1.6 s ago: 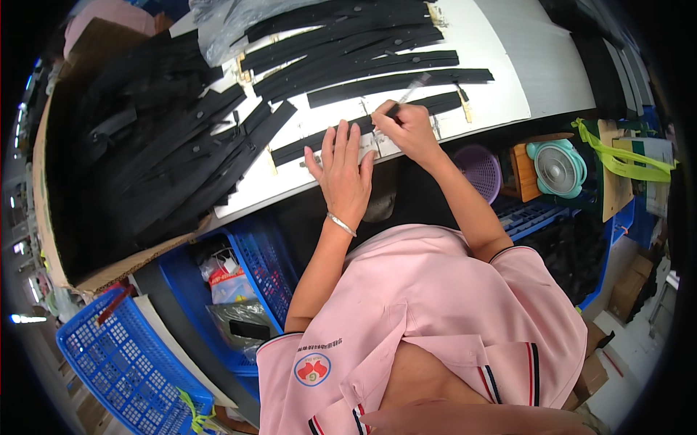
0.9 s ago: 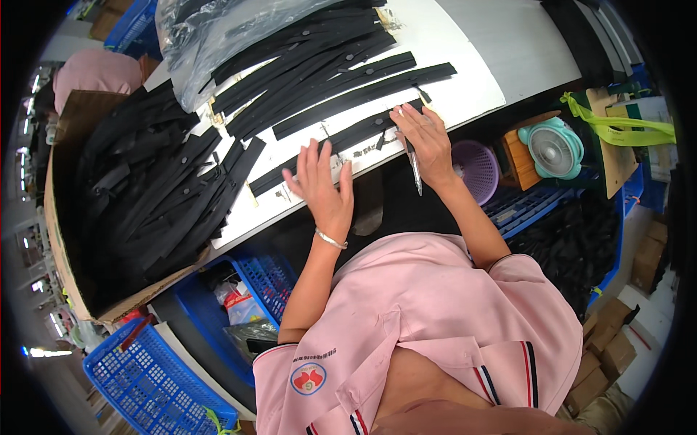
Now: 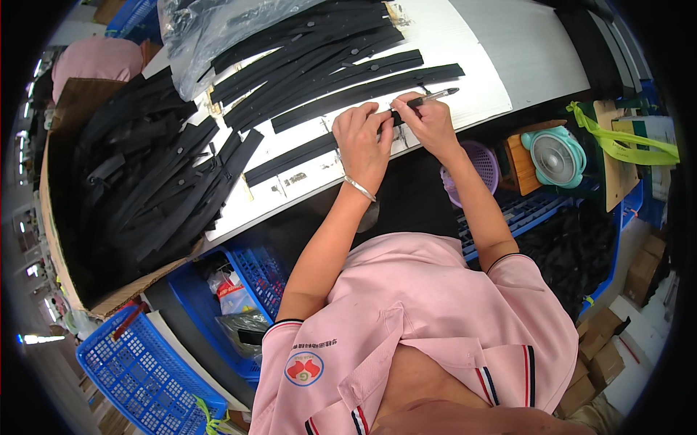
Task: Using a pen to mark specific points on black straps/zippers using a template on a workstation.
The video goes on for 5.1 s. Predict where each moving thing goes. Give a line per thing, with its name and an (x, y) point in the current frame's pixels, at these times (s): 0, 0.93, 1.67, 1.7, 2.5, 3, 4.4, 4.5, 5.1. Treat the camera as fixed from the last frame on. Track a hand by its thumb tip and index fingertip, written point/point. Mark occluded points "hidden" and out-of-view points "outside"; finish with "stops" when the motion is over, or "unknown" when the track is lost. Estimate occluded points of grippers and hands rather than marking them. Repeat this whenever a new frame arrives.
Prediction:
pen with black grip: (425, 99) (416, 107) (387, 62) (386, 59) (413, 159) (449, 145) (311, 137) (313, 136) (317, 136)
black zipper: (340, 139) (347, 135) (318, 93) (316, 88) stops
black zipper: hidden hidden (208, 184) (208, 185) (305, 161) (334, 142) (331, 142) (331, 142) (336, 139)
left hand: (388, 122)/(387, 116) (392, 121)/(389, 115) (259, 146)/(253, 143) (258, 146)/(253, 143) (347, 139)/(346, 126) (320, 184)/(299, 161) unknown
right hand: (395, 105)/(398, 107) (403, 109)/(407, 115) (371, 58)/(372, 36) (367, 49)/(370, 29) (397, 141)/(386, 124) (432, 120)/(423, 105) (285, 152)/(291, 150) (287, 151)/(292, 152) (296, 160)/(298, 161)

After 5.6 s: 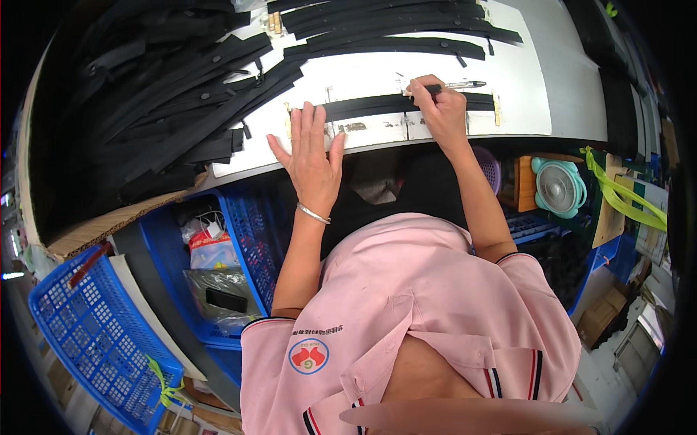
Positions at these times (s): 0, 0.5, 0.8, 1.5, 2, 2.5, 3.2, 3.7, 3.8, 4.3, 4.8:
pen with black grip: (444, 87) (436, 88) (434, 91) (500, 92) (492, 93) (488, 95) (474, 108) (457, 59) (461, 61) (460, 151) (486, 149)
black zipper: (392, 103) (392, 104) (394, 103) (396, 102) (396, 104) (394, 105) (369, 106) (375, 38) (377, 42) (387, 44) (387, 44)
black zipper: hidden hidden hidden hidden hidden hidden (226, 118) (251, 111) (290, 114) (356, 105) (389, 97)
left hand: (339, 136)/(321, 107) (395, 116)/(392, 101) (392, 111)/(389, 106) (385, 110)/(384, 108) (447, 104)/(448, 98) (445, 106)/(447, 99) (277, 86)/(265, 73) (282, 84)/(282, 78) (337, 91)/(338, 87) (411, 101)/(410, 88) (356, 134)/(340, 107)
right hand: (411, 85)/(411, 91) (406, 86)/(408, 92) (406, 93)/(408, 101) (475, 84)/(467, 90) (467, 84)/(461, 90) (463, 93)/(460, 99) (447, 99)/(459, 82) (438, 48)/(454, 36) (445, 51)/(455, 39) (448, 125)/(451, 107) (479, 119)/(481, 104)

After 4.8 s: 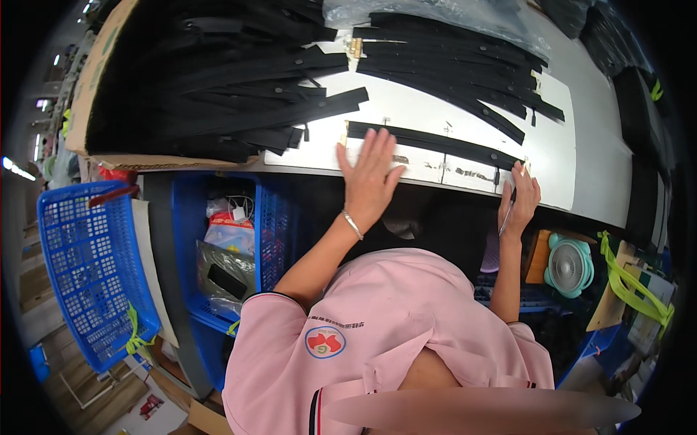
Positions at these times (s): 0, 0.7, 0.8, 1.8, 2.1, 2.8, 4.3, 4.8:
pen with black grip: (509, 211) (455, 152) (440, 143) (420, 139) (489, 149) (481, 146) (527, 157) (518, 157)
left hand: (399, 167)/(392, 139) (393, 175)/(375, 141) (393, 175)/(375, 141) (393, 175)/(376, 142) (392, 175)/(375, 142) (436, 181)/(437, 151) (483, 165)/(487, 149) (485, 160)/(486, 154)
right hand: (509, 182)/(514, 168) (426, 142)/(423, 133) (407, 134)/(404, 128) (391, 142)/(392, 144) (462, 136)/(455, 139) (457, 137)/(454, 142) (510, 145)/(501, 149) (503, 146)/(498, 150)

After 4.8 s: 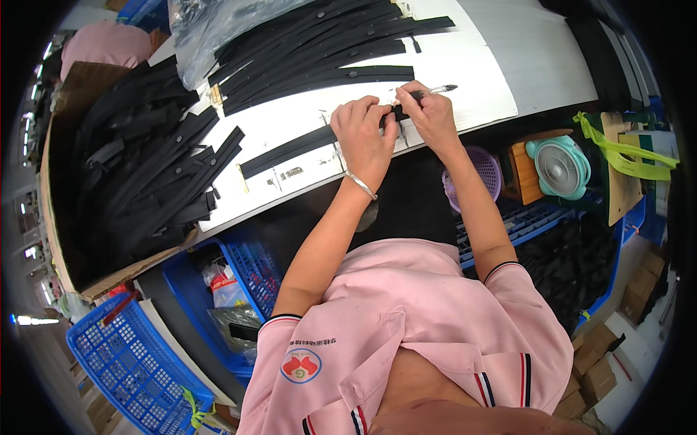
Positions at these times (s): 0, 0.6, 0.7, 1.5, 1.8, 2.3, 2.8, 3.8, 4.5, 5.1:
pen with black grip: (424, 94) (432, 93) (443, 89) (400, 83) (395, 69) (401, 84) (399, 170) (456, 141) (310, 132) (307, 137)
black zipper: (338, 133) (338, 131) (338, 130) (318, 100) (313, 69) (304, 91) (312, 88) stops
black zipper: (197, 184) (197, 184) (197, 184) (192, 188) (194, 186) (258, 163) (276, 168) (319, 145) stops
left hand: (389, 117)/(387, 111) (391, 117)/(387, 110) (391, 116)/(387, 109) (236, 137)/(230, 136) (242, 139)/(233, 138) (329, 123)/(321, 114) (332, 156)/(316, 131) (298, 181)/(264, 160) (302, 181)/(272, 160) (303, 181)/(274, 160)
right hand: (399, 93)/(400, 99) (406, 95)/(404, 104) (416, 88)/(410, 98) (379, 80)/(388, 60) (370, 62)/(384, 44) (376, 71)/(380, 62) (378, 147)/(377, 124) (434, 115)/(436, 99) (284, 146)/(288, 143) (282, 157)/(291, 157)

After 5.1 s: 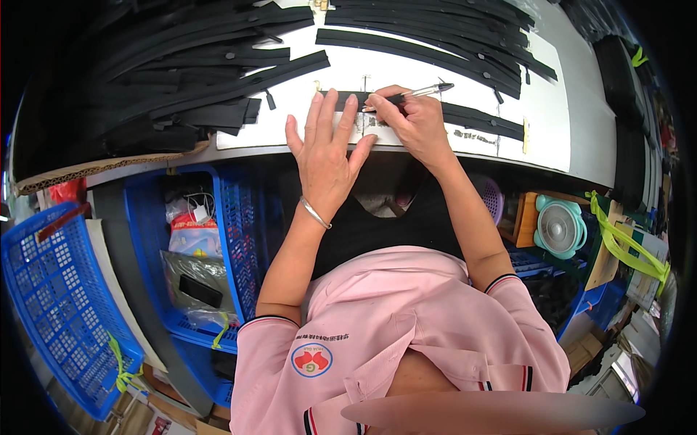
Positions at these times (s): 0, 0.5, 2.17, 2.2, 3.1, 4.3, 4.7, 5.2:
pen with black grip: (409, 96) (488, 103) (531, 122) (531, 122) (520, 121) (502, 86) (473, 165) (512, 182)
black zipper: (427, 110) (425, 110) (433, 111) (433, 111) (426, 113) (408, 46) (426, 60) (426, 60)
black zipper: (242, 88) (242, 88) (242, 88) (242, 88) (242, 88) (256, 79) (384, 97) (431, 106)
left hand: (371, 138)/(355, 99) (366, 140)/(351, 101) (437, 136)/(438, 114) (447, 136)/(448, 115) (479, 126)/(483, 122) (301, 76)/(298, 69) (432, 116)/(434, 104) (413, 149)/(412, 106)
right hand: (372, 101)/(374, 107) (457, 91)/(448, 94) (512, 110)/(501, 114) (511, 110)/(500, 114) (501, 116)/(493, 122) (482, 71)/(503, 67) (460, 129)/(476, 115) (507, 149)/(515, 138)

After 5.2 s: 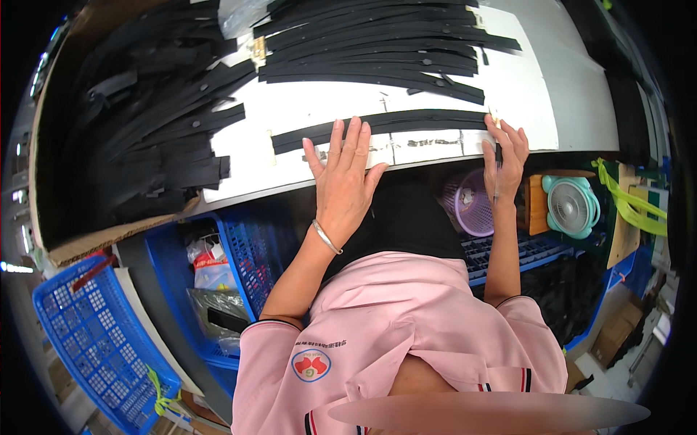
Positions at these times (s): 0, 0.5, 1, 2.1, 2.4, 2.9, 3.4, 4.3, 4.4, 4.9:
pen with black grip: (495, 174) (486, 157) (361, 114) (441, 103) (433, 104) (430, 110) (420, 108) (488, 110) stops
black zipper: (379, 123) (368, 128) (355, 132) (368, 128) (372, 129) (373, 128) (380, 126) (402, 126) stops
left hand: (380, 166)/(366, 126) (337, 168)/(311, 132) (346, 166)/(309, 132) (342, 165)/(305, 133) (338, 167)/(303, 132) (380, 137)/(379, 128) (379, 138)/(376, 131) (444, 130)/(445, 122) stops
right hand: (484, 141)/(489, 126) (444, 127)/(442, 111) (327, 122)/(332, 126) (403, 101)/(402, 106) (398, 104)/(401, 112) (398, 108)/(401, 116) (395, 120)/(398, 127) (462, 105)/(459, 108) (462, 105)/(458, 107) (462, 116)/(462, 123)

